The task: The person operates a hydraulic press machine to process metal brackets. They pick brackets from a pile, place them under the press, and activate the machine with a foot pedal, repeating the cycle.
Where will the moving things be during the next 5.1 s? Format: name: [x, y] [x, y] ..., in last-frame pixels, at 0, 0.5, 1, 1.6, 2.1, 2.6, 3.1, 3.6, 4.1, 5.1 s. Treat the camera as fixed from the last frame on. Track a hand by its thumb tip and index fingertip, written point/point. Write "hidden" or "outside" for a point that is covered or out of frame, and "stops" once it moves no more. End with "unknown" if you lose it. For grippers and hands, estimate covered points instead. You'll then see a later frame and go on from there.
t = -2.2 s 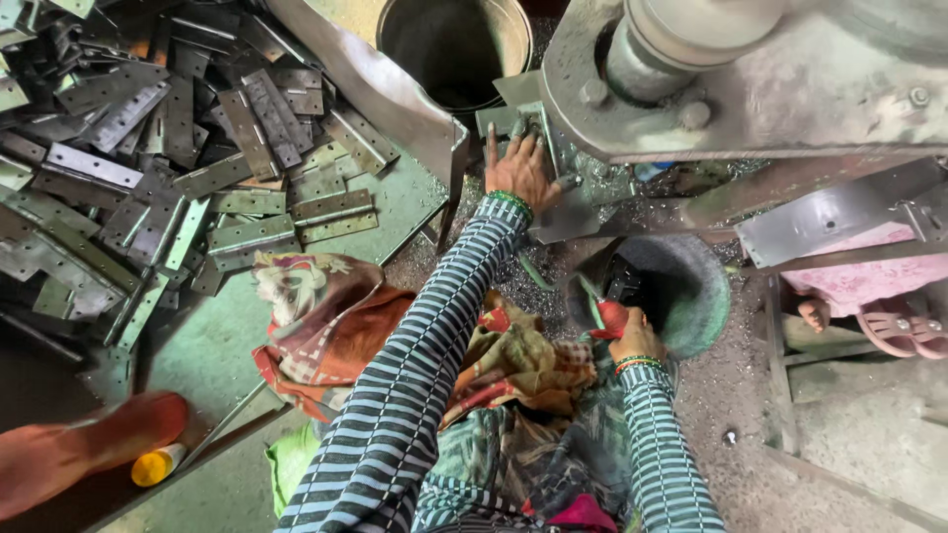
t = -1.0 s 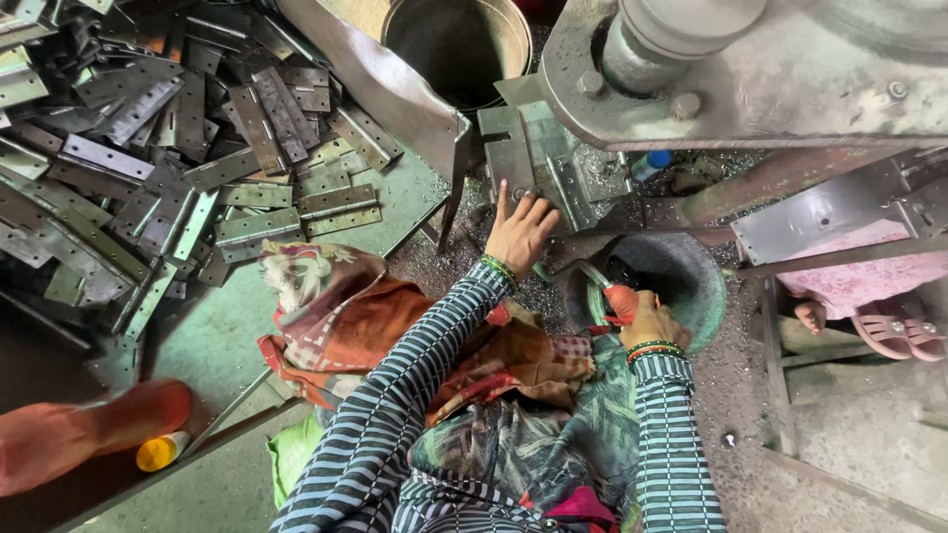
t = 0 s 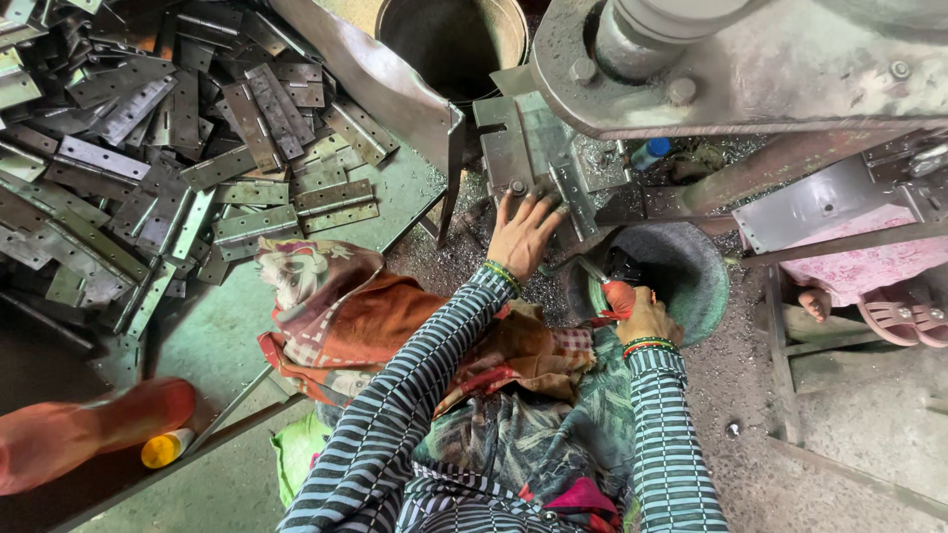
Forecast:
grey steel hinge: [570, 200] [584, 244] [554, 166] [545, 191] [557, 180] [555, 178] [554, 177] [550, 165] stops
left hand: [542, 235]/[561, 207] [586, 245]/[583, 225] [575, 180]/[559, 151] [551, 246]/[558, 207] [549, 209]/[549, 179] [555, 225]/[545, 179] [561, 223]/[545, 180] [554, 219]/[541, 172] [546, 224]/[540, 178] [545, 226]/[541, 175]

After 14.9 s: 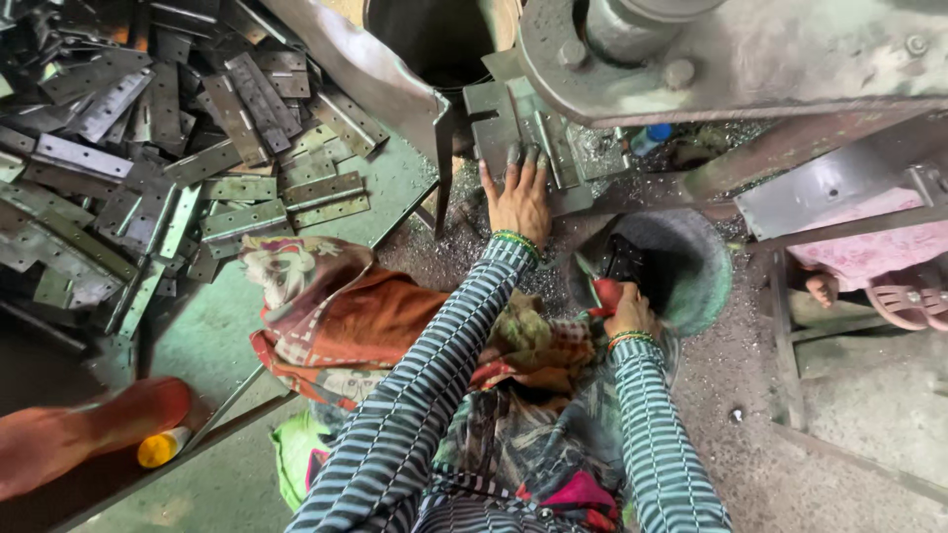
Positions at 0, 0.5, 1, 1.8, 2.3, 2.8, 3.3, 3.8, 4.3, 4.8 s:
grey steel hinge: [547, 148] [547, 150] [536, 128] [530, 119] [525, 110] hidden hidden hidden hidden hidden
brownish steel hinge: [326, 198] [326, 198] [326, 198] [326, 198] [326, 198] [326, 198] [326, 198] [326, 198] [341, 203] [346, 205]
left hand: [534, 203]/[539, 167] [532, 202]/[539, 165] [524, 180]/[532, 137] [512, 157]/[528, 114] [523, 168]/[532, 145] [530, 189]/[540, 140] [349, 153]/[336, 133] [338, 154]/[337, 141] [341, 157]/[344, 152] [350, 171]/[343, 153]
right hand: [609, 321]/[625, 289] [618, 318]/[632, 284] [622, 318]/[635, 283] [615, 321]/[628, 289] [613, 322]/[627, 290] [626, 307]/[636, 278] stops

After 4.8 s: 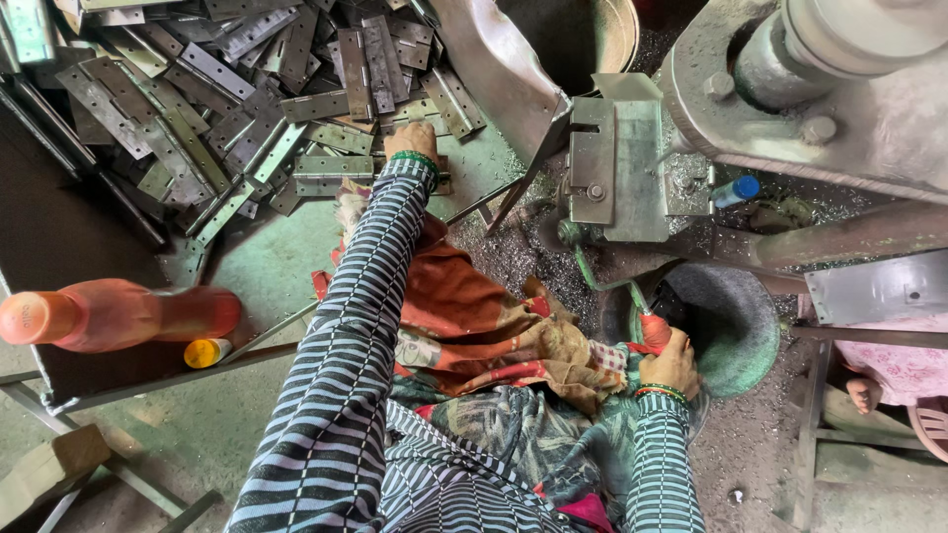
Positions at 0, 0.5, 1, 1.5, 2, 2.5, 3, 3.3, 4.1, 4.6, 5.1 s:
brownish steel hinge: [438, 175] [437, 175] [437, 175] [437, 175] [439, 175] [439, 175] [439, 175] [439, 180] [437, 184] [498, 160] [628, 209]
left hand: [430, 150]/[427, 132] [426, 144]/[428, 134] [424, 150]/[428, 140] [427, 156]/[433, 142] [425, 150]/[435, 138] [429, 156]/[434, 143] [430, 153]/[435, 141] [436, 145]/[439, 143] [438, 166]/[446, 154] [497, 178]/[501, 159] [606, 189]/[597, 152]

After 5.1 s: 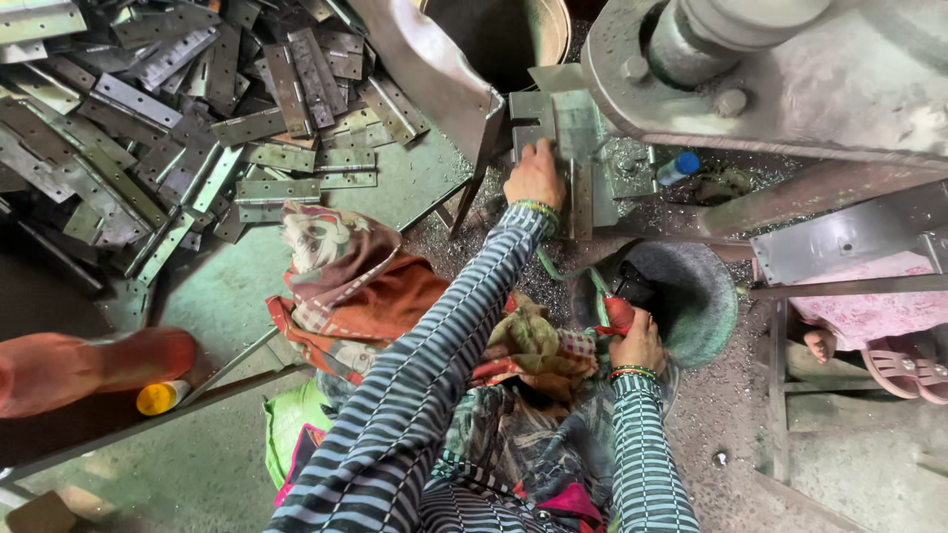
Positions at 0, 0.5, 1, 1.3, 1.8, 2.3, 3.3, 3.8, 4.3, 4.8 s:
brownish steel hinge: [575, 195] [586, 184] [583, 185] [583, 187] [582, 188] [584, 186] [582, 174] stops
left hand: [558, 178]/[545, 144] [591, 230]/[574, 178] [587, 229]/[574, 176] [583, 238]/[570, 182] [578, 240]/[571, 187] [572, 238]/[572, 187] [575, 220]/[570, 177] [565, 221]/[571, 181] [564, 201]/[572, 171] [563, 212]/[569, 180]

